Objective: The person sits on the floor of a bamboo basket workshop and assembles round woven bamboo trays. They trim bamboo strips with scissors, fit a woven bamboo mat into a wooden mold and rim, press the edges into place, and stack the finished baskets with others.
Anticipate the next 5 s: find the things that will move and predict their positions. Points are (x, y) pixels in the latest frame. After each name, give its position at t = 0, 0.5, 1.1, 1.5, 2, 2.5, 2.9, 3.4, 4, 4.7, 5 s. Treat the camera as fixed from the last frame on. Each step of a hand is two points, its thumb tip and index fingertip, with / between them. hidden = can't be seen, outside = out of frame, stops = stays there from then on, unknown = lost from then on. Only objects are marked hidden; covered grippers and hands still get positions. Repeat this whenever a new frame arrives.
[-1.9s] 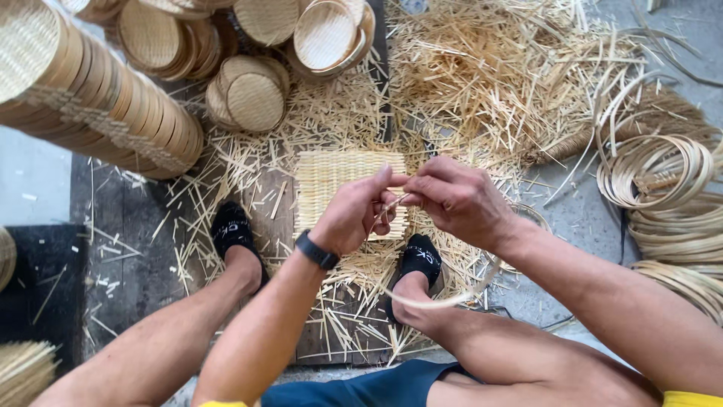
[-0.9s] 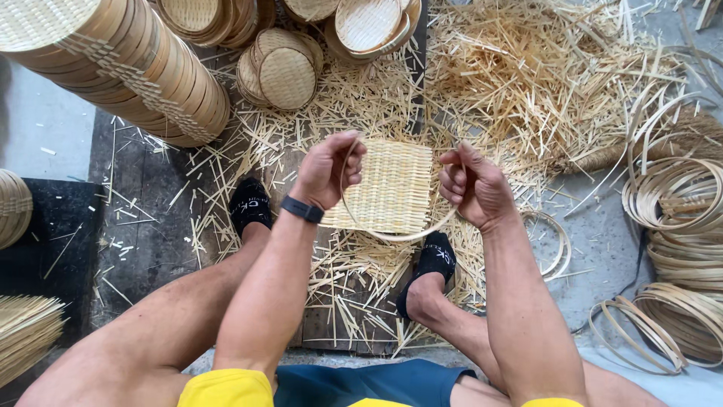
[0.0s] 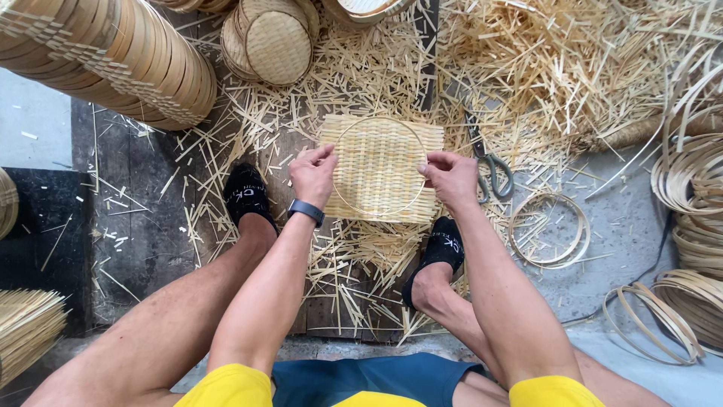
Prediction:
bamboo rim hoop: (380, 166) (381, 174) (379, 170) (381, 171) (379, 177) (389, 179) (384, 184) (380, 179) stops
large metal scissors: (487, 164) (487, 164) (487, 164) (487, 164) (487, 164) (487, 164) (487, 164) (487, 164) (475, 158) (463, 190) (428, 201)
left hand: (336, 153)/(331, 141) (338, 172)/(334, 167) (338, 168)/(331, 162) (341, 170)/(333, 165) (349, 157)/(343, 150) (384, 138)/(386, 131) (382, 137)/(380, 144) (386, 157)/(378, 137) (373, 217)/(363, 198) (389, 216)/(399, 166) (399, 202)/(384, 156)
right hand: (422, 166)/(426, 157) (424, 171)/(428, 165) (421, 169)/(427, 161) (423, 172)/(428, 163) (388, 195)/(410, 147) (363, 221)/(362, 176) (395, 139)/(392, 140) (488, 113)/(487, 124) (475, 191)/(491, 177) (443, 202)/(445, 213) (410, 210)/(416, 227)

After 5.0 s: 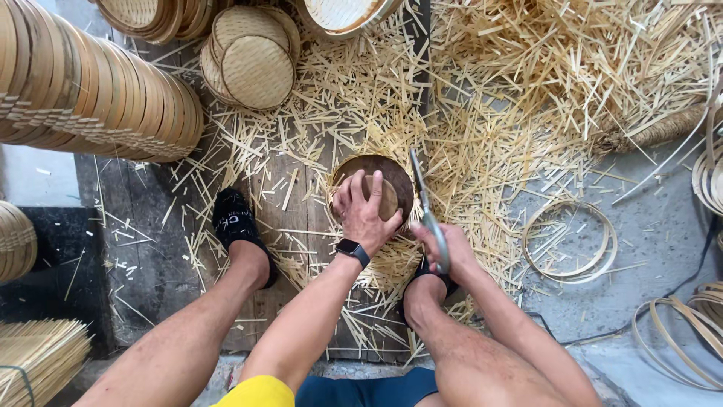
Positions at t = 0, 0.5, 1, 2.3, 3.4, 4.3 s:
large metal scissors: (429, 217) (436, 194) (445, 191) (429, 182) (438, 185) (440, 183)
left hand: (400, 217)/(381, 172) (403, 224)/(391, 179) (384, 234)/(400, 192) (382, 230)/(395, 186) (385, 228)/(390, 177) (401, 223)/(388, 173)
right hand: (412, 226)/(420, 242) (445, 208)/(467, 200) (461, 192)/(472, 189) (449, 193)/(461, 185) (459, 187)/(468, 187) (457, 186)/(466, 182)

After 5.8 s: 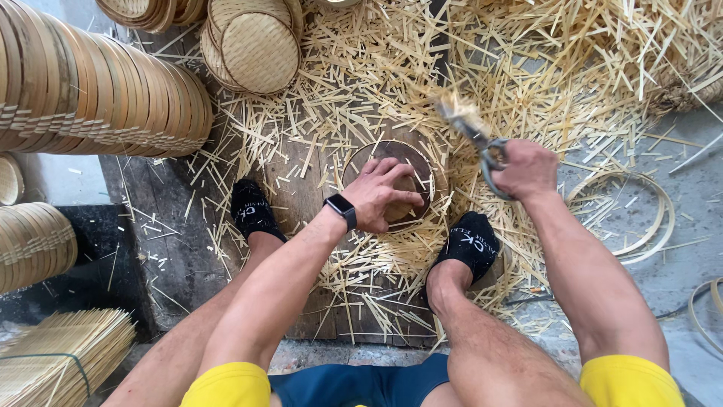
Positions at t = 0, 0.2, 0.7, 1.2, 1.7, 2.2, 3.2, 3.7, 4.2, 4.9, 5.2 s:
bamboo rim hoop: (389, 185) (397, 183) (405, 189) (399, 187) (402, 186) (399, 181) (362, 167) (426, 197) (387, 127) (4, 31) outside
woven bamboo mat: hidden hidden hidden hidden hidden hidden (362, 167) (426, 197) (387, 127) (5, 26) (3, 35)
round wooden mold: (390, 185) (398, 183) (402, 191) (402, 191) (402, 185) (400, 181) (500, 157) (521, 162) (523, 159) (532, 157) (532, 157)
large metal scissors: (483, 145) (525, 127) stops
left hand: (379, 226)/(421, 205) (418, 195)/(397, 145) (405, 144)/(396, 141) (353, 164)/(351, 165) (357, 180)/(355, 177) (380, 201)/(377, 197) (321, 130)/(327, 150) (460, 225)/(438, 180) (356, 193)/(370, 179) outside (5, 91)/(10, 81)
right hand: (488, 162)/(508, 162) (512, 160)/(546, 142) (439, 181)/(444, 177) (439, 197)/(447, 197) (448, 193)/(448, 190) (433, 201)/(435, 206) (501, 166)/(525, 146) (492, 163)/(546, 132) (492, 161)/(546, 123) (529, 232)/(556, 219) (511, 198)/(523, 181)

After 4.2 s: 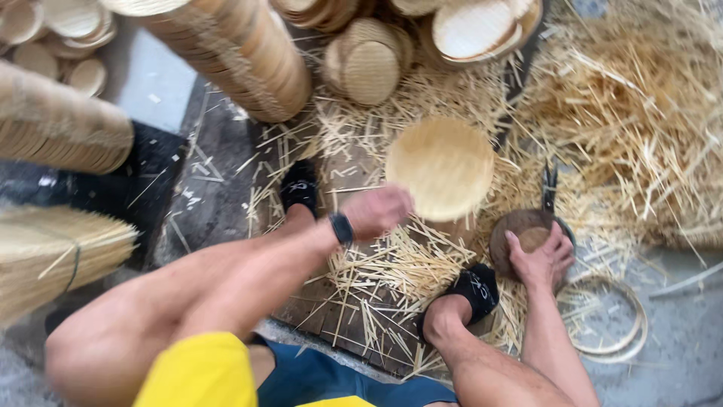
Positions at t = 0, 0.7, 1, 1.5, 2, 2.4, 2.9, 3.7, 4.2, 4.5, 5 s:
bamboo rim hoop: (439, 167) outside outside outside (323, 37) (321, 30) (185, 14) (151, 54) (134, 52) (132, 48) (133, 59)
woven bamboo mat: (439, 167) outside outside outside (323, 37) (321, 30) (185, 14) (151, 54) (134, 52) (132, 48) (133, 59)
tall stack of bamboo trays: (232, 51) (232, 51) (232, 51) (232, 51) (320, 59) (318, 56) (187, 28) (157, 56) (139, 54) (136, 50) (135, 60)
left hand: (393, 209)/(409, 202) (183, 1)/outside (193, 14)/(200, 9) outside/(100, 11) (250, 82)/(281, 98) (234, 75)/(262, 81) (124, 82)/(142, 63) (157, 107)/(164, 88) (149, 106)/(157, 87) stops
right hand: (506, 234)/(560, 220) (520, 306)/(546, 304) (517, 266)/(530, 257) (373, 132)/(378, 133) (342, 73)/(342, 84) (346, 43)/(343, 46) outside/(203, 5) (124, 3)/(133, 18) (110, 6)/(119, 22) (109, 13)/(118, 28) (106, 17)/(115, 32)

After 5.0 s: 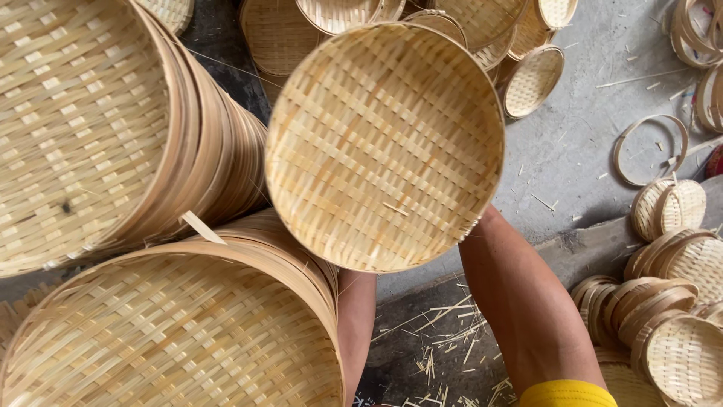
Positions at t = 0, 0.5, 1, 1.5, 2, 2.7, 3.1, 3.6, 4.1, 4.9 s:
bamboo rim hoop: (385, 147) (380, 107) (350, 122) (342, 92) hidden hidden hidden hidden hidden hidden
woven bamboo mat: (385, 147) (380, 107) (350, 122) (342, 92) hidden hidden hidden hidden hidden hidden
tall stack of bamboo trays: (385, 147) (380, 114) (350, 124) (359, 129) stops
left hand: (332, 174)/(354, 153) (328, 163)/(349, 140) (324, 160)/(344, 134) (339, 191)/(342, 189) (425, 343)/(421, 312) outside outside outside outside outside
right hand: (426, 110)/(403, 97) (406, 119)/(384, 107) (394, 124)/(373, 112) (442, 165)/(413, 157) (487, 355)/(474, 329) outside outside outside outside outside

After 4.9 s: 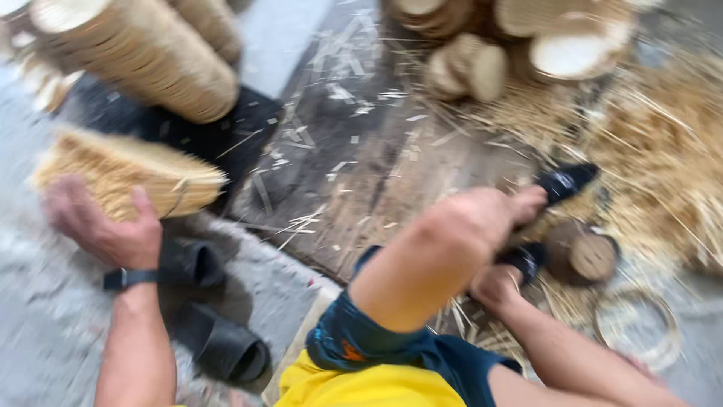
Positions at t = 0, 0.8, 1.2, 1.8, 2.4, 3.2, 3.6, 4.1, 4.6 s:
round wooden mold: (582, 253) (582, 253) (582, 253) (582, 253) (580, 249) (494, 199) stops
large metal scissors: (601, 205) (601, 205) (601, 205) (601, 205) (601, 205) (601, 205) (588, 241) (625, 245) (323, 172)
bundle of woven bamboo mats: (130, 175) (134, 173) (186, 155) (260, 150) (254, 165) (253, 154) (254, 153) (267, 159) (275, 161)
green tie string: hidden (203, 188) (228, 142) (277, 199) (239, 192) (235, 184) (249, 179) (266, 173) (278, 175)
left hand: (139, 195)/(79, 179) (109, 187)/(113, 204) (146, 199)/(155, 199) (265, 163)/(252, 169) (248, 175)/(237, 186) (254, 175)/(259, 185) (264, 167)/(264, 171) (264, 162)/(262, 166) (272, 158)/(267, 164)
right hand: (476, 265)/(479, 266) (487, 270)/(493, 274) (483, 269)/(489, 274) (540, 314)/(541, 317) (541, 265)/(601, 252) (526, 232)/(518, 230) (563, 260)/(583, 257) (599, 264)/(617, 253) (341, 198)/(364, 184)

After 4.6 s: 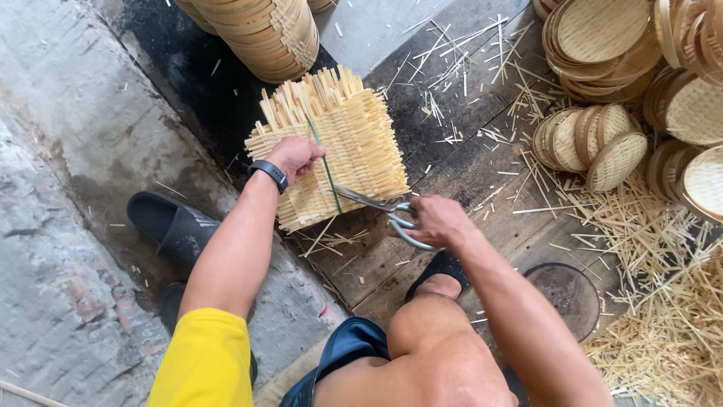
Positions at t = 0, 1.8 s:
large metal scissors: (390, 210) outside
bundle of woven bamboo mats: (328, 149) (475, 208)
green tie string: (323, 164) outside
left hand: (326, 148)/(319, 153) outside
right hand: (391, 232)/(419, 222) outside

